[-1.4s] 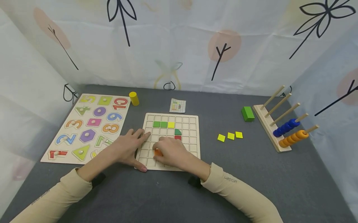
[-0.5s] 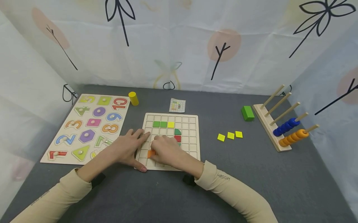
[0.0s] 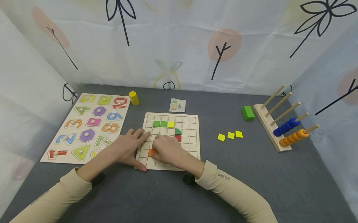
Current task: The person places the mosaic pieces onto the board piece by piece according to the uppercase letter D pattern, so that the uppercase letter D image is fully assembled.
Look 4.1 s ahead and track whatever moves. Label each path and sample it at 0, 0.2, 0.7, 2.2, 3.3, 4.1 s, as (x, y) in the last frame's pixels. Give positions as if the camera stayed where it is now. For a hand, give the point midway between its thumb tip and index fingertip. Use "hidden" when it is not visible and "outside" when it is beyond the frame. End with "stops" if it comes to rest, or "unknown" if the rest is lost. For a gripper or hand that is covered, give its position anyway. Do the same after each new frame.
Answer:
yellow square tile: (222, 138) (222, 138) (222, 138) (221, 138) (218, 139) (198, 137)
right hand: (155, 156) (154, 156) (157, 148) (216, 138) (216, 139) (196, 138)

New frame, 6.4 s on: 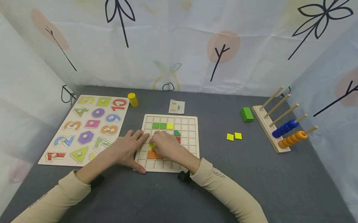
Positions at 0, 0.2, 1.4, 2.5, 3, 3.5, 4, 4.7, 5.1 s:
yellow square tile: (230, 137) (230, 137) (230, 137) (231, 138) (229, 137) (228, 138) (221, 137) (211, 135) (197, 132)
right hand: (150, 148) (150, 148) (188, 135) (226, 140) (226, 139) (225, 139) (219, 138) (209, 136) (194, 134)

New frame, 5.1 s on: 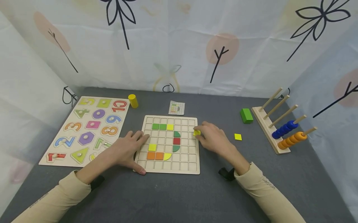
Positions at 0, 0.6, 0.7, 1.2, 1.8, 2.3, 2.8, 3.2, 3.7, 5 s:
yellow square tile: (197, 133) (173, 135) (170, 135) (157, 140) (152, 141) stops
right hand: (194, 135) (170, 137) (166, 137) (154, 142) (151, 143) (154, 143) (155, 143) (155, 142) (158, 136) (216, 132)

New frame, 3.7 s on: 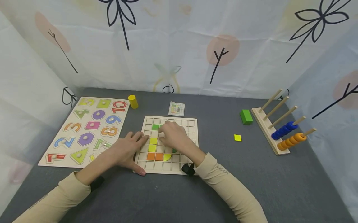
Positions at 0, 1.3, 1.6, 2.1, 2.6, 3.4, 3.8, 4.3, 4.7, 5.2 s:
yellow square tile: (237, 138) (237, 138) (237, 138) (238, 138) (237, 138) (231, 137) (223, 134) (209, 132) (192, 131) (172, 132)
right hand: (158, 136) (216, 132) (227, 135) (235, 139) (233, 140) (226, 138) (219, 135) (205, 132) (187, 132) (167, 134)

